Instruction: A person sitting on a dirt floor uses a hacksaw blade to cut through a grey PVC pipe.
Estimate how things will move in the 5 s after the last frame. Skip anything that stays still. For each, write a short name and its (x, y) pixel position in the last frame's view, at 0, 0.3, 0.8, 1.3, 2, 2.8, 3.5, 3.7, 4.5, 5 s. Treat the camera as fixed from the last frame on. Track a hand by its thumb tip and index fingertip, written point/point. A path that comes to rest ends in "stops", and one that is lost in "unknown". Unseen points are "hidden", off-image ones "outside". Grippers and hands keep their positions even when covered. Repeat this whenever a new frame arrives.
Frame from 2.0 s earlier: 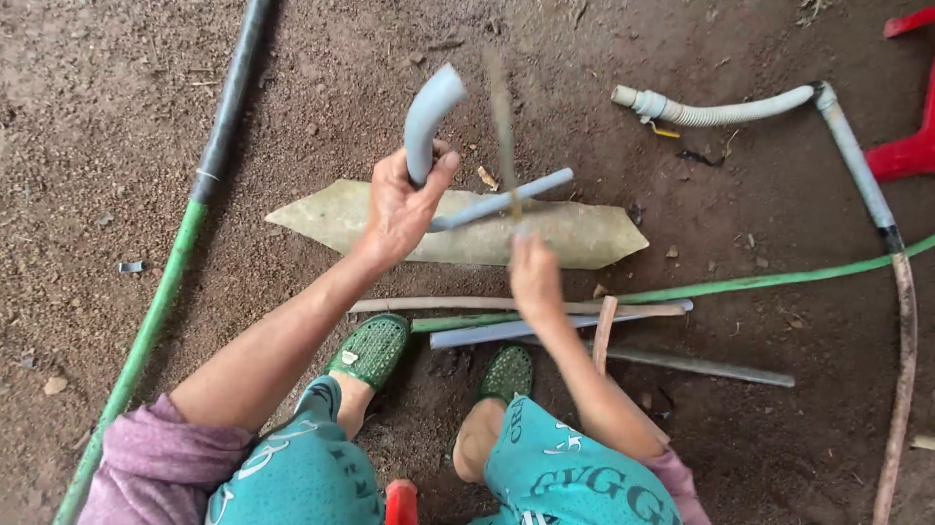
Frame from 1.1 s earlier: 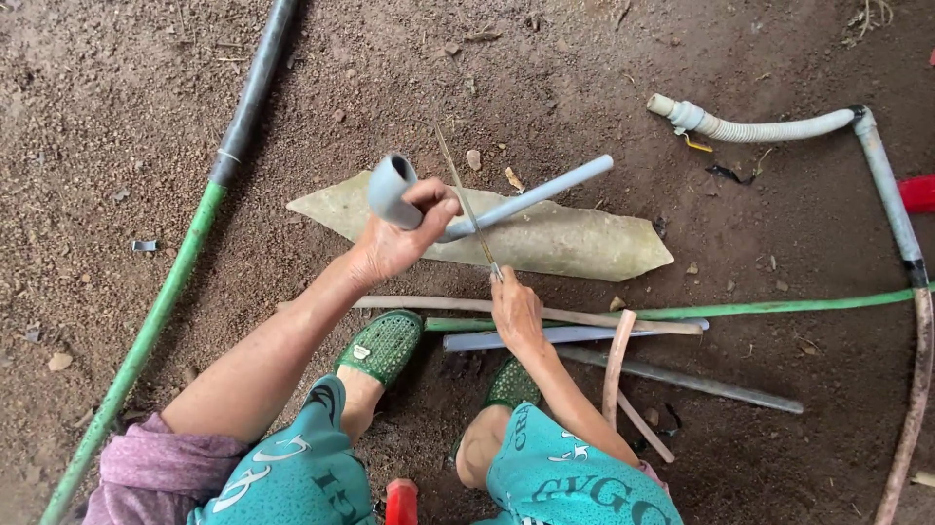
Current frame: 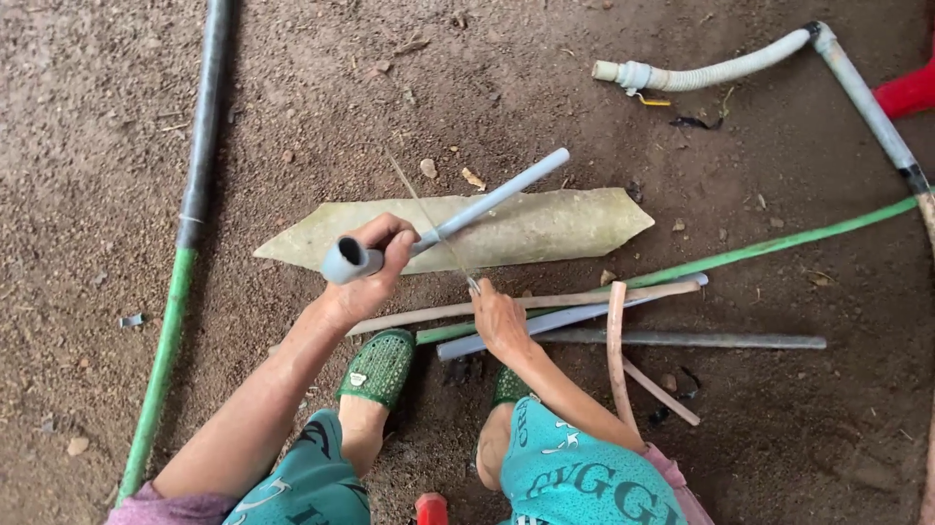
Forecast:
hacksaw blade: (430, 219) (424, 209) (427, 219) (433, 230) (429, 218) (449, 245) (442, 236) (428, 213) (448, 245) (452, 249)
right hand: (473, 291)/(477, 298) (464, 281)/(471, 292) (476, 290)/(481, 303) (480, 299)/(484, 305) (472, 288)/(476, 287) (486, 316)/(490, 316) (483, 307)/(484, 301) (465, 278)/(471, 283) (485, 311)/(489, 313) (489, 315)/(492, 318)

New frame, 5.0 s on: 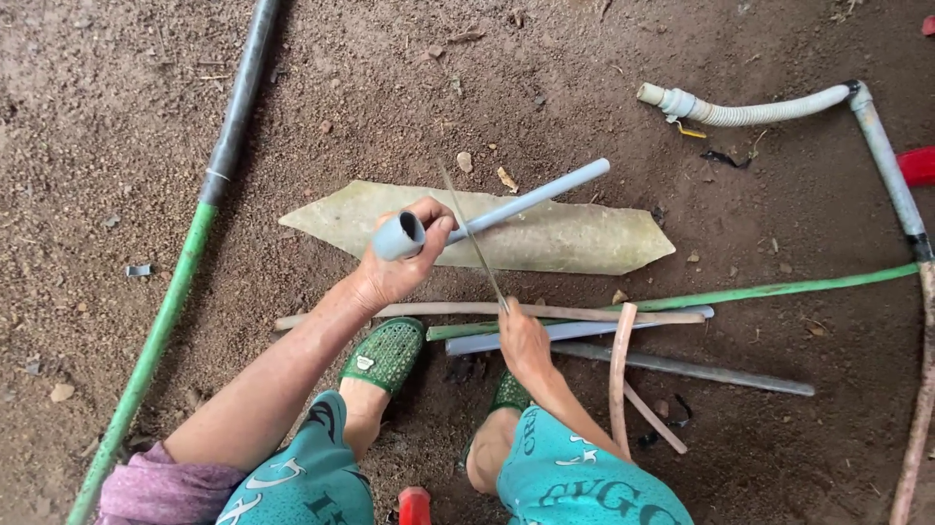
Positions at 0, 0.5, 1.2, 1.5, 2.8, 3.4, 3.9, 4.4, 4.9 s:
hacksaw blade: (473, 238) (475, 241) (457, 201) (483, 252) (456, 203) stops
right hand: (502, 310)/(503, 312) (503, 312)/(505, 318) (492, 282)/(493, 281) (511, 324)/(513, 329) (489, 273)/(490, 272) (493, 281)/(492, 288) (487, 276)/(490, 281) stops

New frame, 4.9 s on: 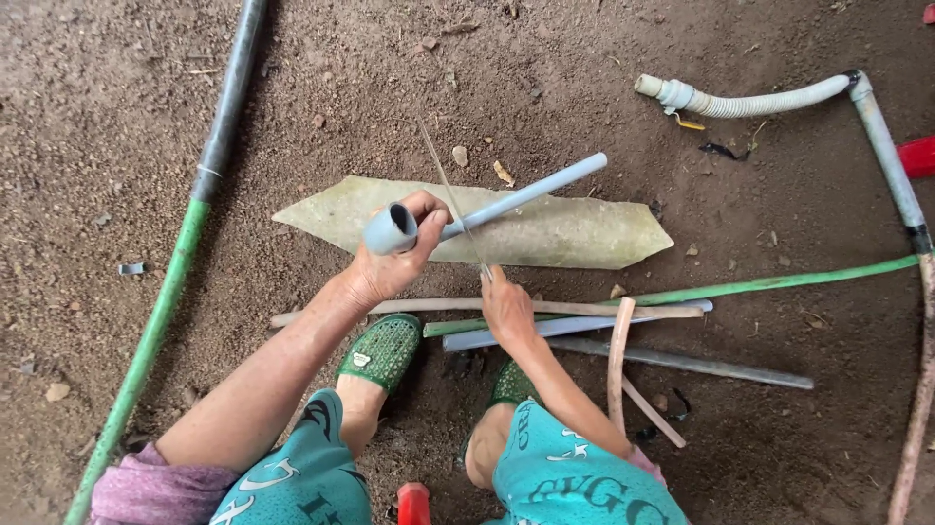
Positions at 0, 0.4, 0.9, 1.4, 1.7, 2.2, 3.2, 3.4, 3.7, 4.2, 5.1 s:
hacksaw blade: (453, 200) (472, 237) (473, 241) (476, 245) (457, 206) (455, 205) (452, 197) (466, 224) (457, 206) (463, 220) (476, 244)
left hand: (440, 214)/(450, 224) (441, 212)/(451, 222) (437, 214)/(449, 223) (440, 212)/(449, 222) (439, 214)/(449, 223) (441, 214)/(451, 224) (442, 214)/(452, 223) (442, 212)/(452, 223) (440, 210)/(450, 219) (419, 173)/(433, 190) (414, 169)/(427, 183)
right hand: (485, 275)/(486, 275) (500, 307)/(500, 311) (504, 312)/(504, 314) (505, 317)/(510, 309) (488, 278)/(488, 282) (488, 279)/(489, 277) (484, 267)/(486, 270) (499, 295)/(499, 294) (485, 279)/(486, 283) (495, 295)/(495, 294) (504, 316)/(504, 316)

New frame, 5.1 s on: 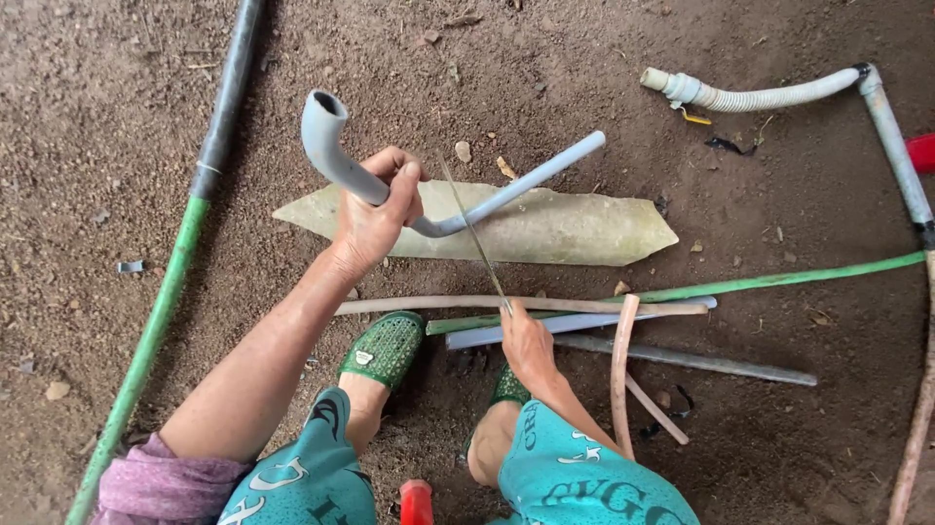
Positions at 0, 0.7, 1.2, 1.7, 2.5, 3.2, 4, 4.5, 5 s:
hacksaw blade: (476, 238) (462, 216) (469, 226) (472, 233) (454, 199) (478, 240) (445, 191) (460, 218) (461, 225)
left hand: (412, 164)/(426, 178) (414, 166)/(428, 180) (416, 164)/(430, 180) (410, 163)/(427, 176) (415, 171)/(430, 185) (417, 169)/(431, 184) (432, 180)/(441, 190) (417, 165)/(430, 180) (427, 175)/(434, 189)
right hand: (505, 311)/(505, 311) (492, 287)/(492, 289) (499, 295)/(498, 301) (502, 306)/(505, 311) (486, 273)/(489, 274) (510, 319)/(508, 322) (482, 268)/(483, 275) (497, 289)/(497, 300) (496, 293)/(496, 301)

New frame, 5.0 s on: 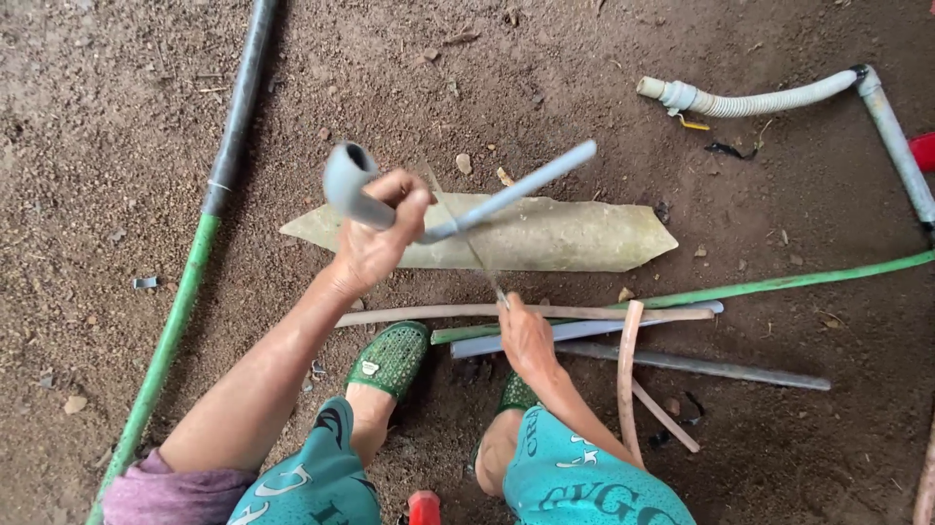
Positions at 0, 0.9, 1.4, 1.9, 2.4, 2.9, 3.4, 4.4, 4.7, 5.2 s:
hacksaw blade: (466, 236) (461, 226) (458, 225) (453, 216) (459, 222) (457, 225) (450, 216) (452, 216) (462, 237) (467, 240)
left hand: (427, 189)/(435, 203) (430, 220)/(443, 218) (427, 221)/(439, 218) (429, 222)/(439, 219) (427, 221)/(439, 217) (426, 219)/(438, 216) stops
right hand: (503, 303)/(503, 311) (495, 299)/(495, 309) (493, 297)/(492, 305) (486, 289)/(488, 295) (493, 294)/(490, 298) (489, 295)/(491, 293) (483, 290)/(485, 295) (485, 290)/(487, 296) (495, 306)/(494, 314) (499, 315)/(501, 323)

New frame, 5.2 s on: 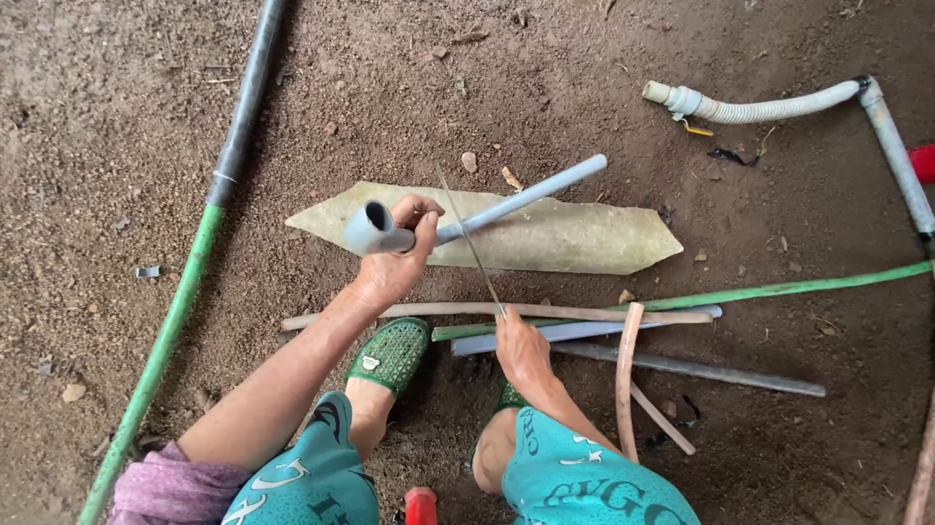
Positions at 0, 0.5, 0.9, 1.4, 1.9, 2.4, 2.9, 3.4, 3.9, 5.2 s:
hacksaw blade: (470, 242) (475, 245) (464, 227) (463, 225) (456, 219) (455, 215) (453, 212) (454, 217) (455, 219) (445, 193)
left hand: (430, 213)/(442, 210) (431, 213)/(442, 209) (426, 209)/(438, 208) (427, 209)/(439, 206) (425, 209)/(437, 206) (424, 209)/(438, 207) (426, 211)/(440, 209) (426, 207)/(439, 204) (423, 195)/(436, 196) (444, 242)/(453, 239)
right hand: (500, 318)/(502, 325) (507, 318)/(509, 318) (498, 302)/(500, 305) (497, 296)/(496, 303) (490, 292)/(492, 299) (486, 290)/(490, 296) (483, 285)/(486, 294) (484, 289)/(488, 297) (484, 290)/(488, 295) (475, 270)/(477, 279)

